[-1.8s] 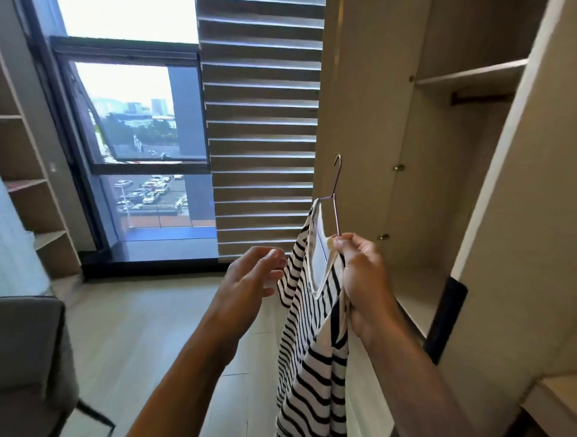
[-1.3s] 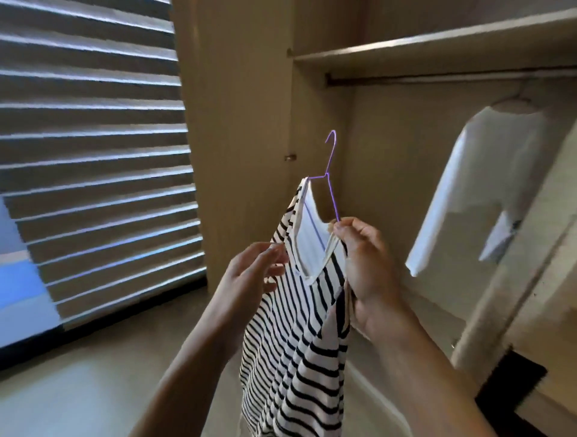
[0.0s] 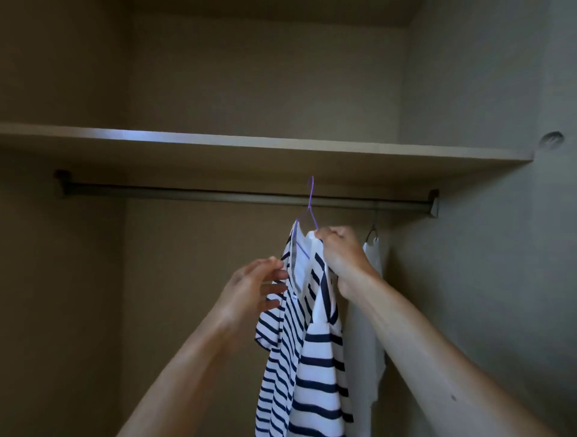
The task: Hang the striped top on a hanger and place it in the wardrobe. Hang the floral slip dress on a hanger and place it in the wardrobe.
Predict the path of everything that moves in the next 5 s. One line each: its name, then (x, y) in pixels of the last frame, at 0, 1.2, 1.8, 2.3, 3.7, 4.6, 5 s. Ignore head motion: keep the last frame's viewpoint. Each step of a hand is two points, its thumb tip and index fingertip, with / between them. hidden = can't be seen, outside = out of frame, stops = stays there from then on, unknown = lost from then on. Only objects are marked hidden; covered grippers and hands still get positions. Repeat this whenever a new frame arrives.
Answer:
black and white striped top: (302, 347) (283, 317) (307, 336) hidden hidden hidden hidden
purple wire hanger: (309, 212) (288, 219) (309, 251) hidden hidden hidden hidden
left hand: (271, 261)/(285, 270) (272, 263)/(284, 268) (385, 390)/(408, 399) unknown
right hand: (320, 230)/(313, 240) (315, 233)/(313, 242) (501, 395)/(492, 376) unknown

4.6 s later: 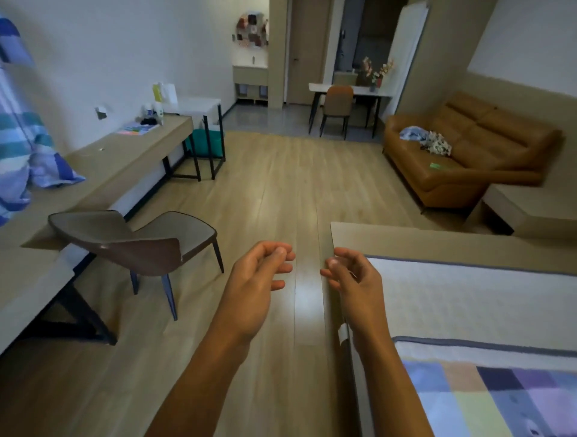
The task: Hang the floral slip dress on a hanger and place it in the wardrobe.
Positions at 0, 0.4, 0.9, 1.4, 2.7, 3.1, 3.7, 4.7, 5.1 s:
left hand: (276, 248)/(293, 249) (298, 169)/(307, 172) (296, 115)/(301, 117) (302, 89)/(307, 92) (382, 76)/(384, 78) (401, 81)/(403, 83) (422, 82)/(424, 83) (441, 94)/(442, 96) (441, 109)/(442, 110)
right hand: (333, 260)/(334, 250) (325, 180)/(327, 176) (313, 133)/(314, 131) (323, 104)/(325, 103) (391, 87)/(394, 86) (410, 91)/(412, 90) (427, 90)/(429, 90) (440, 110)/(444, 112) (434, 127)/(440, 132)

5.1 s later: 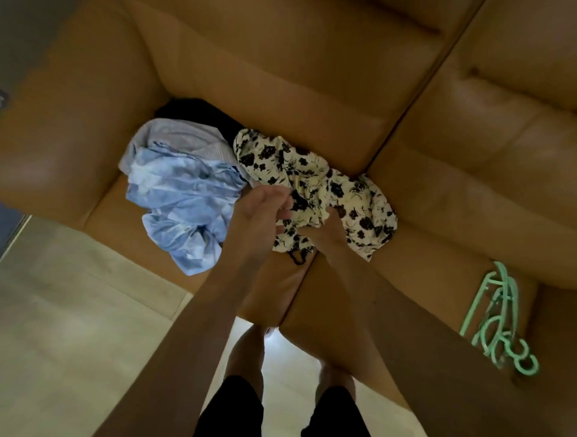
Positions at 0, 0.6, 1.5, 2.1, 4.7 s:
floral slip dress: (316, 194) (312, 190) outside hidden (555, 314)
left hand: (277, 193)/(291, 194) (272, 203)/(277, 211) unknown
right hand: (293, 227)/(326, 208) (311, 214)/(320, 193) unknown

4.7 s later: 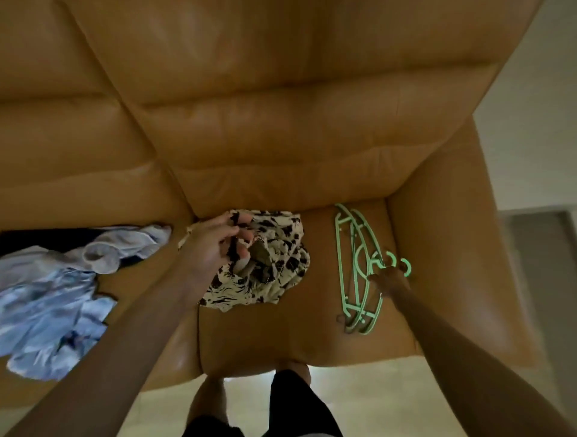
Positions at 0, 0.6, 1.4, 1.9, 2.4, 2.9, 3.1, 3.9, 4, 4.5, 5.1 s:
floral slip dress: (261, 259) (286, 243) (231, 263) (96, 356) outside outside outside (125, 407) (119, 420) outside outside
green plastic hanger: (361, 266) (361, 265) (347, 219) (261, 78) outside hidden hidden hidden hidden hidden hidden
left hand: (234, 227)/(251, 222) (281, 231)/(294, 221) (186, 205)/(206, 184) outside unknown
right hand: (367, 276)/(377, 273) (354, 272)/(367, 268) (369, 225)/(365, 229) (329, 50)/(325, 83) outside (101, 274)/(114, 260) (77, 275)/(92, 235) (325, 132)/(322, 133) (317, 115)/(315, 135) outside (221, 82)/outside

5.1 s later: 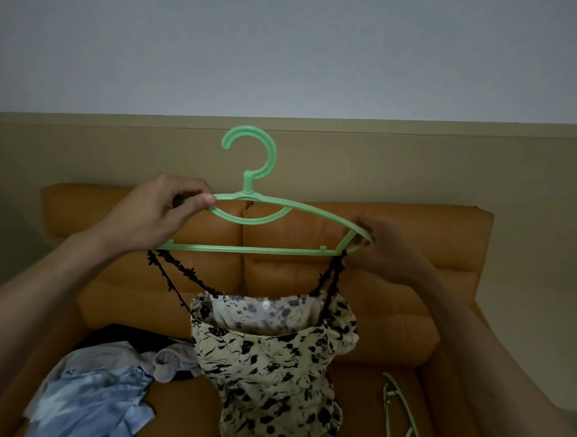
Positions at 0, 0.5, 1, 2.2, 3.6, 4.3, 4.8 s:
floral slip dress: (275, 365) (238, 361) (123, 427) hidden hidden hidden hidden
green plastic hanger: (250, 216) (243, 220) (236, 259) hidden hidden hidden hidden
left hand: (213, 198)/(215, 213) (213, 187)/(217, 205) (211, 212)/(224, 201) unknown
right hand: (342, 259)/(341, 244) (347, 259)/(337, 269) (252, 424)/(299, 383) unknown

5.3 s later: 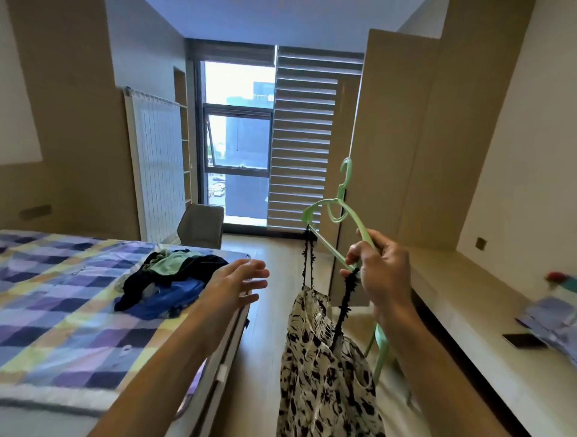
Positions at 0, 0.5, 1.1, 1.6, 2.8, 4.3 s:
floral slip dress: (323, 374) (293, 234) (295, 200) (298, 190) (336, 174) (385, 170)
green plastic hanger: (337, 219) (307, 174) (305, 166) (309, 164) (350, 153) (398, 151)
left hand: (253, 263)/(267, 265) (269, 199)/(275, 202) (283, 176)/(286, 178) (294, 170)/(296, 172) (340, 163)/(341, 164) (391, 155)/(392, 156)
right hand: (356, 247)/(350, 242) (316, 188)/(314, 180) (310, 174)/(310, 170) (312, 169)/(312, 166) (352, 157)/(350, 155) (399, 151)/(397, 151)

